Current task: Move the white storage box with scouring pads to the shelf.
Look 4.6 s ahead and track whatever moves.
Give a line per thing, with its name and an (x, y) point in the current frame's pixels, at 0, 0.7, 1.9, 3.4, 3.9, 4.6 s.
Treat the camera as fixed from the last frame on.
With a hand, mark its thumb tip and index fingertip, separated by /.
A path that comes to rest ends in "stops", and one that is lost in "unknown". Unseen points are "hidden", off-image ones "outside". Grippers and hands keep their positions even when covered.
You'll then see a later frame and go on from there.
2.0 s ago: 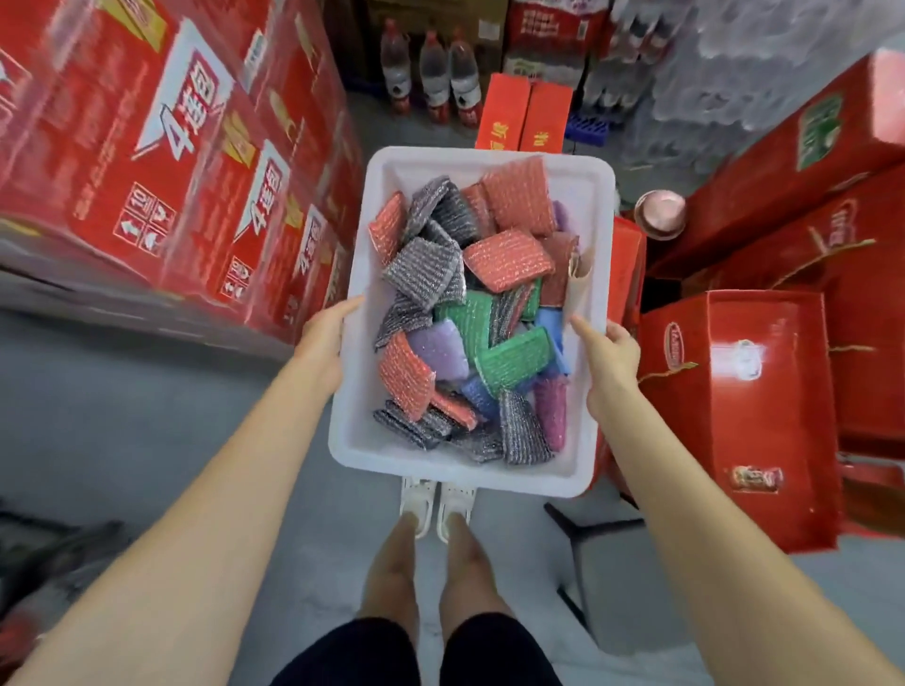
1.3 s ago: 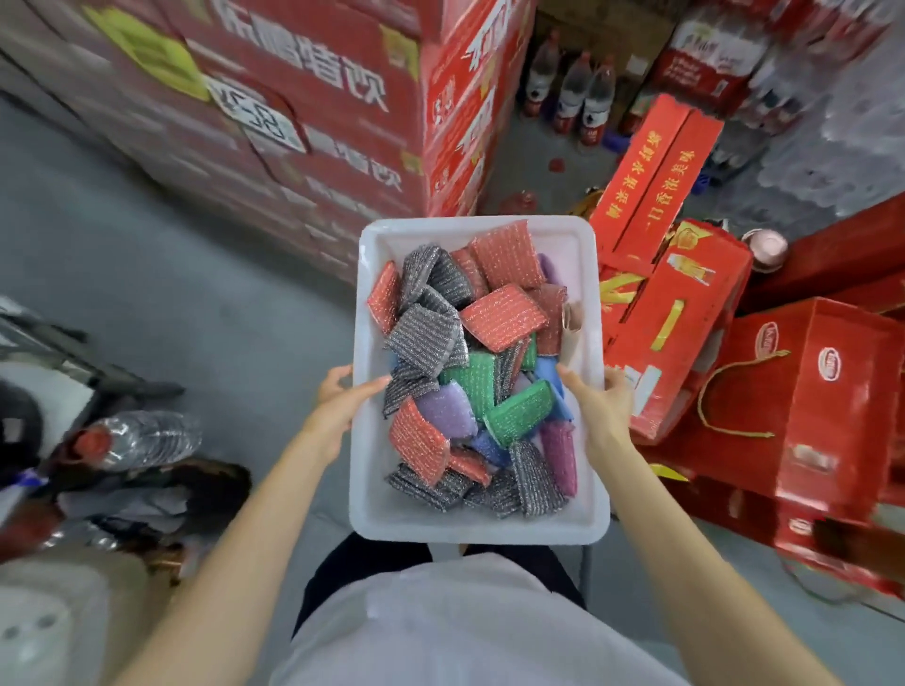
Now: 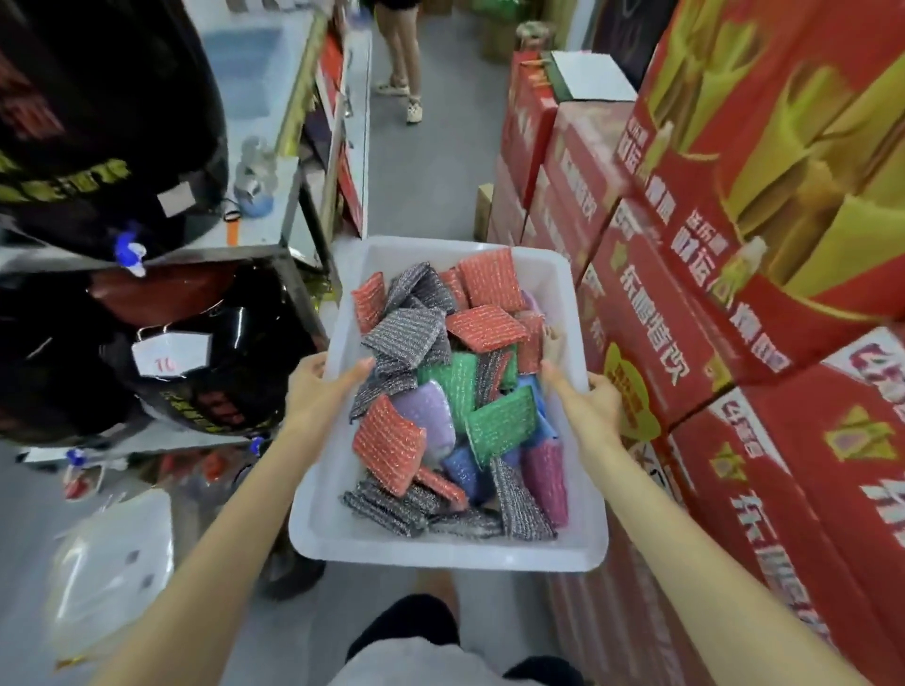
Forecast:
white plastic storage box: (452, 403) (454, 194) (395, 67) outside outside outside
left hand: (373, 359)/(355, 368) (399, 153)/(380, 173) (351, 47)/(333, 69) outside outside outside
right hand: (544, 360)/(558, 379) (506, 154)/(516, 177) (419, 36)/(432, 42) outside outside outside

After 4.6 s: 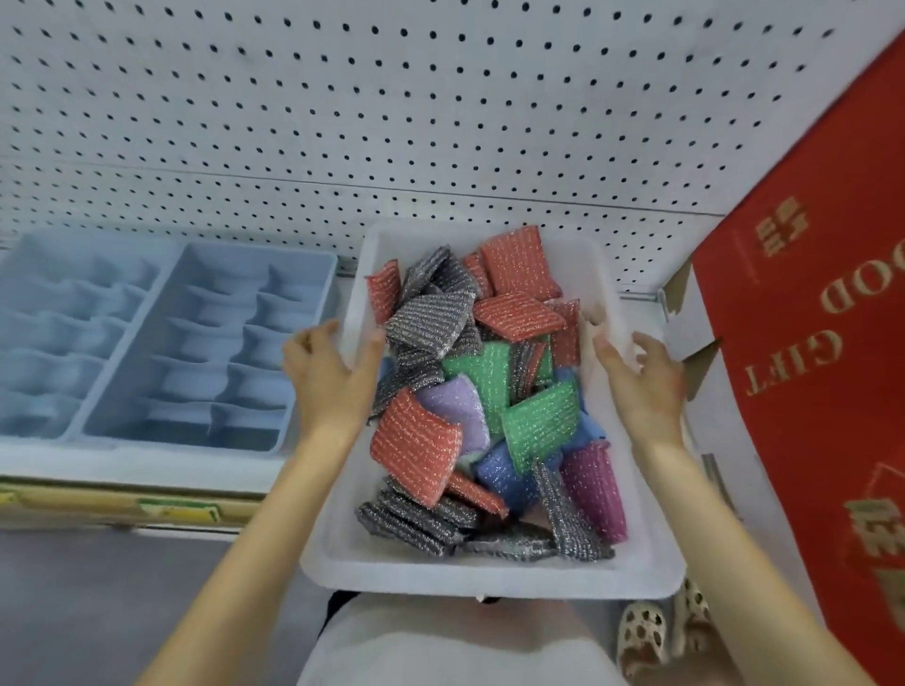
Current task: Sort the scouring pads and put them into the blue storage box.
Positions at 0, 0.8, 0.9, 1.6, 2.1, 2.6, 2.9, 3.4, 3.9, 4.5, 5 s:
red scouring pad: (519, 315) (547, 286) (524, 314) (514, 352) (584, 313) (506, 326) (477, 344) (405, 324) outside outside outside
green scouring pad: (481, 376) (481, 376) (481, 376) (481, 376) (481, 376) (481, 376) (481, 376) (472, 388) (336, 286) (224, 257) (189, 252)
gray scouring pad: (428, 322) (444, 326) (445, 328) (455, 318) (450, 298) (414, 294) (396, 305) (320, 317) outside outside outside
left hand: (374, 329)/(337, 318) (451, 324)/(417, 295) (451, 325)/(411, 302) (466, 314)/(431, 315) (469, 314)/(423, 278) (463, 320)/(438, 291) (466, 331)/(429, 308) (391, 326)/(363, 315) outside/(21, 229) outside outside/(18, 292)
right hand: (596, 328)/(629, 329) (570, 292)/(564, 294) (544, 316)/(537, 324) (513, 338)/(525, 323) (602, 298)/(592, 283) (509, 278)/(522, 267) (524, 286)/(509, 264) (479, 401)/(494, 363) (327, 301)/(345, 270) (229, 251)/(228, 239) (189, 245)/(199, 226)

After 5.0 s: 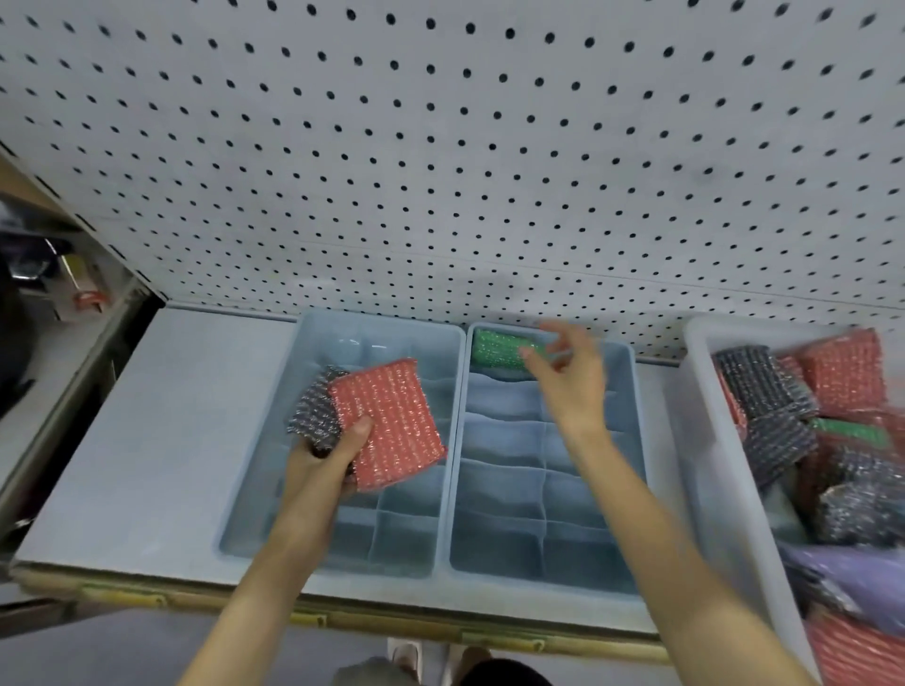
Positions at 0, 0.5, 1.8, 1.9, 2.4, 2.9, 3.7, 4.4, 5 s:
red scouring pad: (387, 423) (492, 397) (497, 351) stops
gray scouring pad: (314, 412) (411, 387) (364, 399) (364, 398) (382, 398) (437, 407) (493, 358) stops
gray scouring pad: hidden hidden (407, 435) (407, 433) (426, 434) (459, 459) (412, 420) (413, 422) (445, 433)
red scouring pad: hidden hidden (383, 456) (384, 456) (396, 458) (422, 467) (409, 375) (412, 377) (437, 383)
left hand: (373, 420)/(358, 401) (427, 390)/(421, 375) (357, 395)/(363, 387) (355, 394)/(363, 387) (374, 394)/(379, 387) (431, 402)/(432, 389) (398, 407)/(395, 392) (400, 409)/(396, 393) (433, 417)/(429, 403)
right hand: (522, 349)/(531, 328) (501, 402)/(511, 372) (517, 347)/(518, 330) (519, 346)/(522, 333) (523, 360)/(519, 351) (448, 410)/(453, 385) (526, 364)/(516, 350) (534, 377)/(502, 344) (441, 430)/(448, 397)

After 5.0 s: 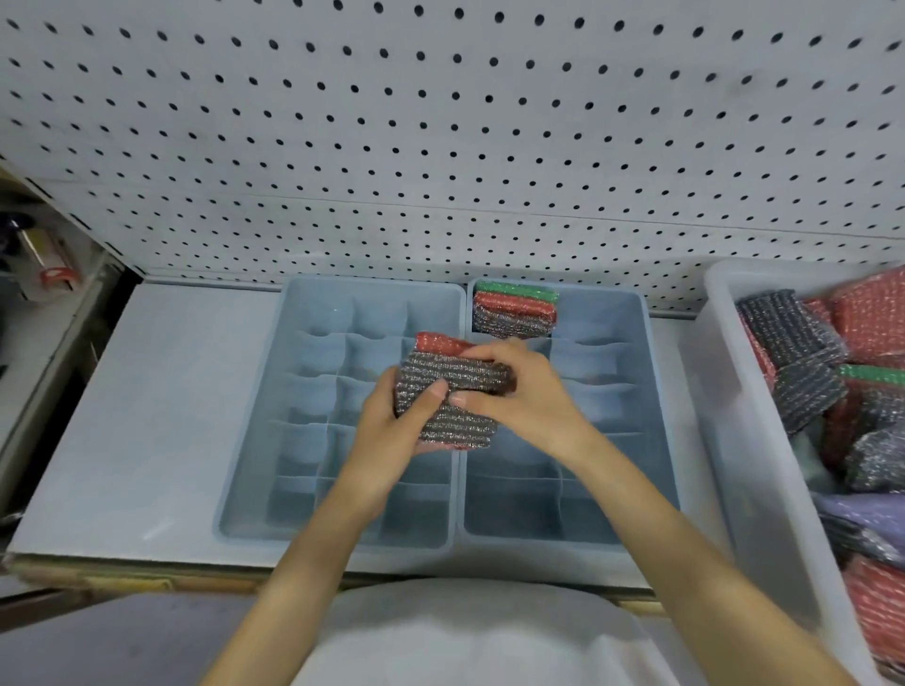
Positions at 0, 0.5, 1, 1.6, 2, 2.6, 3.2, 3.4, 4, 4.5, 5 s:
gray scouring pad: (452, 399) (539, 315) (498, 336) (506, 341) (507, 333) (507, 323) stops
red scouring pad: (441, 345) (429, 373) (401, 385) (425, 391) (499, 353) (504, 347) (500, 353) (500, 352) (512, 352) stops
red scouring pad: (877, 605) (877, 605) (877, 605) (877, 605) (877, 605) (877, 605) (877, 605) (877, 605) (877, 605) (895, 602) outside
gray scouring pad: hidden hidden hidden hidden hidden hidden hidden hidden hidden (828, 526) outside
left hand: (439, 382)/(434, 368) (410, 375)/(405, 361) (375, 383)/(366, 370) (401, 387)/(396, 366) (442, 376)/(441, 357) (471, 419)/(454, 372) (471, 417)/(457, 370) (470, 417)/(456, 368) (762, 495)/(752, 437) (836, 540)/(817, 496) outside
right hand: (449, 395)/(454, 360) (561, 313)/(569, 302) (519, 342)/(517, 331) (544, 326)/(536, 315) (521, 353)/(519, 333) (535, 343)/(528, 326) (531, 360)/(521, 339) (536, 363)/(516, 331) (845, 512)/(860, 484) (860, 593)/(831, 503) outside

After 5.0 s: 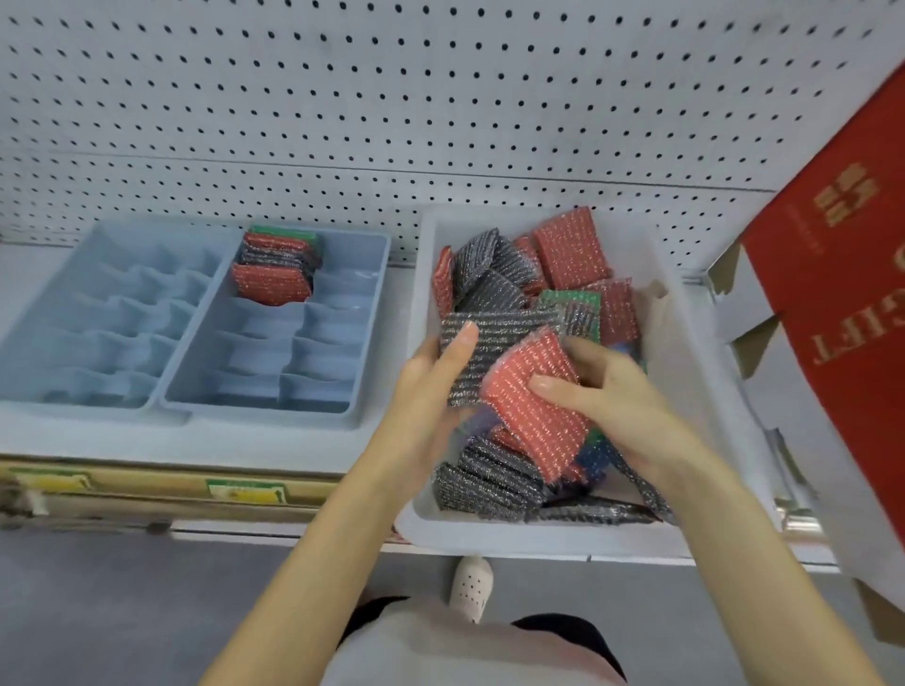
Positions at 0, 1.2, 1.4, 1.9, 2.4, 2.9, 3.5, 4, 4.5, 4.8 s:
red scouring pad: (539, 400) (399, 365) (391, 362) (404, 356) (293, 366) outside outside outside outside outside
gray scouring pad: (488, 347) (336, 366) (328, 362) (369, 338) hidden hidden hidden hidden hidden hidden
red scouring pad: hidden (503, 444) (524, 426) (524, 436) (443, 451) (225, 373) (247, 355) (238, 276) (255, 274) (258, 278)
gray scouring pad: hidden hidden (512, 441) (522, 416) (450, 407) (231, 357) (89, 353) (112, 312) (139, 267) (144, 260)
gray scouring pad: hidden (484, 465) (498, 454) (505, 411) (420, 425) (165, 361) (17, 357) (48, 310) (84, 262) (90, 255)
gray scouring pad: (474, 491) (474, 491) (480, 480) (469, 340) (333, 363) outside outside outside outside outside
left hand: (485, 324)/(479, 324) (381, 354)/(369, 336) (369, 349)/(357, 331) (391, 322)/(400, 323) (387, 385)/(353, 343) (61, 378)/(144, 345) outside outside/(4, 292) (23, 255)/(49, 252) (37, 246)/(60, 245)
right hand: (529, 388)/(528, 344) (476, 498)/(479, 409) (493, 466)/(496, 394) (508, 334)/(526, 310) (424, 341)/(416, 324) (237, 343)/(209, 348) (249, 347)/(266, 336) (256, 284)/(254, 264) (280, 270)/(269, 259) (300, 291)/(271, 276)

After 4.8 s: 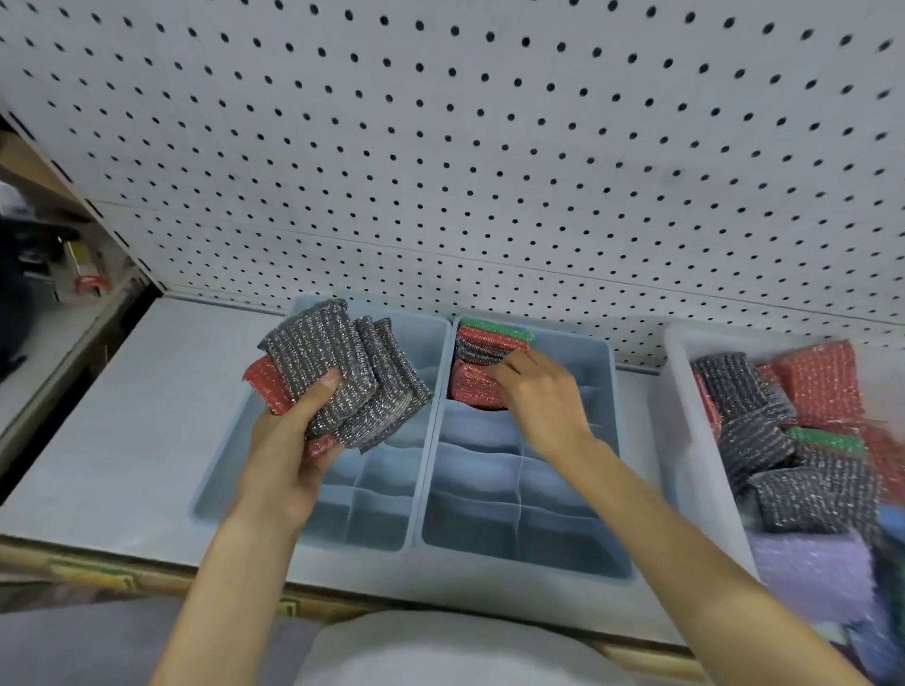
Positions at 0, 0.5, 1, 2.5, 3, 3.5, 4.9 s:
red scouring pad: (267, 383) (270, 381) (282, 394) (269, 410) (342, 404) (268, 416) (387, 434)
gray scouring pad: (406, 379) (407, 379) (414, 393) (472, 409) (465, 411) (457, 413) hidden
gray scouring pad: (380, 385) (382, 385) (391, 401) (386, 409) (450, 442) (488, 393) hidden
gray scouring pad: (320, 362) (321, 362) (333, 376) (325, 396) (399, 405) (327, 408) (456, 412)
left hand: (338, 378)/(337, 365) (339, 377)/(338, 364) (348, 393)/(348, 379) (339, 409)/(339, 392) (407, 420)/(404, 391) (331, 414)/(330, 393) (387, 414)/(406, 399)
right hand: (525, 404)/(499, 387) (497, 403)/(486, 393) (511, 407)/(495, 385) (508, 421)/(494, 407) (447, 415)/(440, 406) (513, 401)/(518, 383) (478, 414)/(489, 385)

